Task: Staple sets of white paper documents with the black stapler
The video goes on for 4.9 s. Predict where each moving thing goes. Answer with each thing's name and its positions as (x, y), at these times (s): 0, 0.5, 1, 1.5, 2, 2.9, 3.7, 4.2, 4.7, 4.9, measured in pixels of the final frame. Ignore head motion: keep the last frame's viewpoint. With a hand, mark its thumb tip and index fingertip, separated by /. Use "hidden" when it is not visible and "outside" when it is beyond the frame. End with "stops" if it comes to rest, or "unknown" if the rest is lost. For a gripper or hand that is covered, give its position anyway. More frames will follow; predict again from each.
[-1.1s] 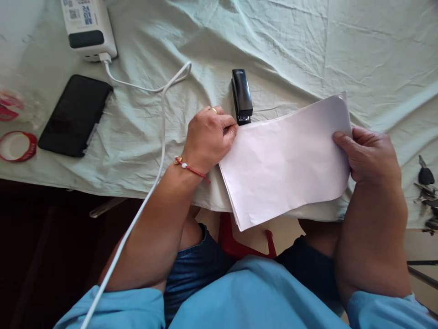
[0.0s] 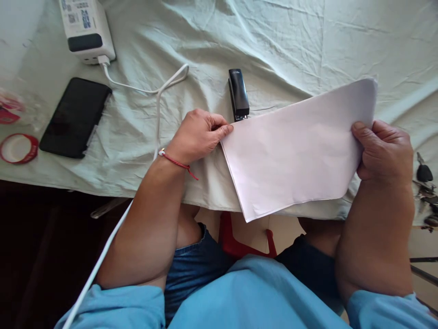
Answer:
stack of white paper documents: (296, 154) (298, 156) (294, 156) (297, 153) (298, 153) (302, 126) (292, 141) (295, 144) (291, 149) (290, 157)
left hand: (232, 129)/(229, 140) (238, 136)/(237, 144) (228, 123)/(231, 128) (229, 111)/(233, 101) (227, 116)/(243, 112) (224, 72)/(221, 98) (243, 112)/(224, 123) (254, 114)/(240, 126) (247, 124)/(240, 122) (232, 115)/(219, 99)
right hand: (348, 126)/(350, 129) (349, 129)/(352, 133) (349, 131)/(348, 135) (354, 131)/(349, 129) (349, 130)/(346, 129) (362, 122)/(368, 113) (335, 137)/(336, 125) (335, 139)/(336, 124) (339, 137)/(342, 133) (340, 141)/(340, 137)

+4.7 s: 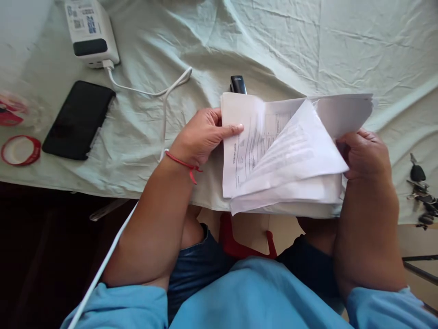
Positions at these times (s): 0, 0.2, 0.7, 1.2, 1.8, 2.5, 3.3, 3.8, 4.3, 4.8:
stack of white paper documents: (290, 150) (290, 158) (283, 172) (283, 166) stops
black stapler: (238, 87) (238, 87) (238, 87) (238, 87) (240, 97) stops
left hand: (248, 126)/(241, 124) (233, 117)/(221, 102) (225, 116)/(225, 123) (231, 129)/(233, 131) (240, 133)/(238, 135) (229, 124)/(236, 122) (233, 133)/(233, 137) (231, 140)/(236, 143) (231, 138)/(237, 135) (226, 129)/(228, 139)
right hand: (336, 138)/(339, 134) (337, 142)/(338, 138) (332, 148)/(328, 148) (335, 142)/(336, 147) stops

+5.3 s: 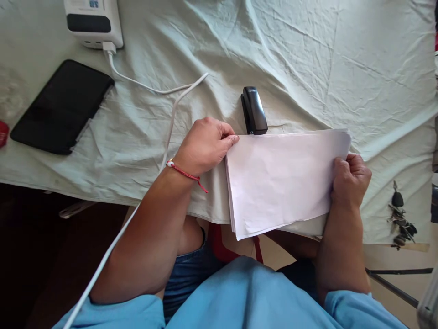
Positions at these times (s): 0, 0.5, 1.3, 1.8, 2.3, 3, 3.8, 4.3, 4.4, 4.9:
left hand: (235, 138)/(237, 146) (234, 140)/(237, 140) (236, 145)/(242, 147) (242, 164)/(245, 168) (245, 157)/(245, 163) (243, 164)/(241, 164) (285, 205)/(278, 208) (235, 160)/(240, 152) (235, 158)/(240, 152) (246, 161)/(249, 160)

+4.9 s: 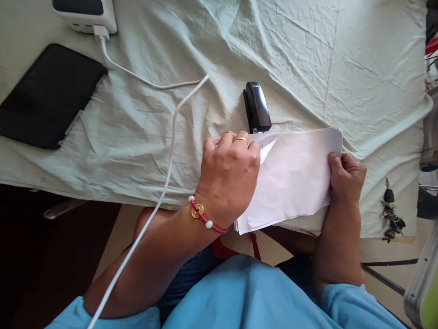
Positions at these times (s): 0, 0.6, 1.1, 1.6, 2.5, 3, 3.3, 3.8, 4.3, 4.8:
stack of white paper documents: (283, 177) (284, 172) (284, 178) (288, 177) (343, 141) (331, 174) (338, 146) (290, 171) (294, 177) (296, 169)
left hand: (249, 158)/(252, 157) (279, 196)/(282, 197) (241, 149)/(247, 142) (243, 136)/(247, 136) (278, 130)/(269, 143) (262, 156)/(272, 151) (265, 148)/(257, 156) (234, 138)/(235, 144) (241, 140)/(240, 148) (243, 131)/(246, 136)
right hand: (330, 154)/(328, 162) (330, 154)/(328, 162) (330, 154)/(326, 159) (340, 155)/(339, 158) (352, 168)/(359, 163) (343, 170)/(345, 169) (338, 167)/(344, 161) (321, 176)/(324, 173) (333, 163)/(333, 168) (334, 146)/(334, 149)

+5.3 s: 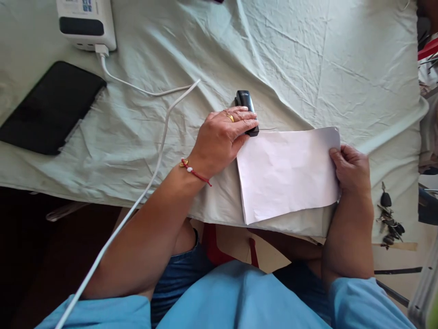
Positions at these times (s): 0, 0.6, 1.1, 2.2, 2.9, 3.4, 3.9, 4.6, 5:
left hand: (245, 135)/(261, 127) (239, 140)/(263, 130) (237, 110)/(237, 124) (242, 128)/(233, 129) (232, 122)/(241, 116) (242, 135)/(247, 122) (255, 139)/(246, 126) (280, 188)/(283, 199) (299, 211)/(296, 215)
right hand: (327, 150)/(326, 153) (327, 151)/(326, 152) (342, 150)/(342, 148) (336, 147)/(335, 144) (333, 147)/(333, 145) (332, 148)/(331, 145) stops

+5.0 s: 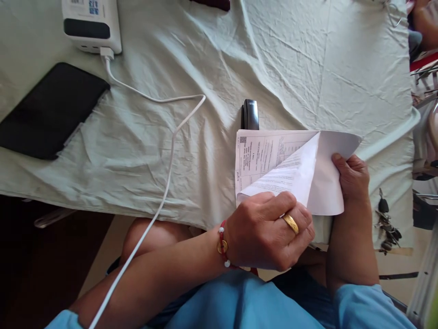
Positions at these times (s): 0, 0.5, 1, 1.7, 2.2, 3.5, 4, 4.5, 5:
stack of white paper documents: (292, 173) (292, 175) (292, 175) (298, 172) (297, 165) (301, 184) (297, 186) (298, 191) (298, 191)
black stapler: (250, 117) (250, 117) (250, 117) (250, 117) (250, 117) (250, 117) (256, 123) (254, 125) (251, 125)
left hand: (308, 220)/(304, 224) (328, 251)/(319, 249) (329, 250)/(321, 250) (242, 143)/(232, 123) (264, 139)/(258, 157) (244, 141)/(249, 138) (253, 147)/(270, 136) (243, 146)/(252, 113) (246, 148)/(246, 148)
right hand: (333, 155)/(331, 153) (333, 156)/(332, 154) (332, 156)/(332, 153) (342, 154)/(340, 152) (345, 152)/(342, 150) (336, 158)/(332, 156) (336, 160)/(331, 158) (334, 162)/(330, 159) (331, 161)/(328, 157)

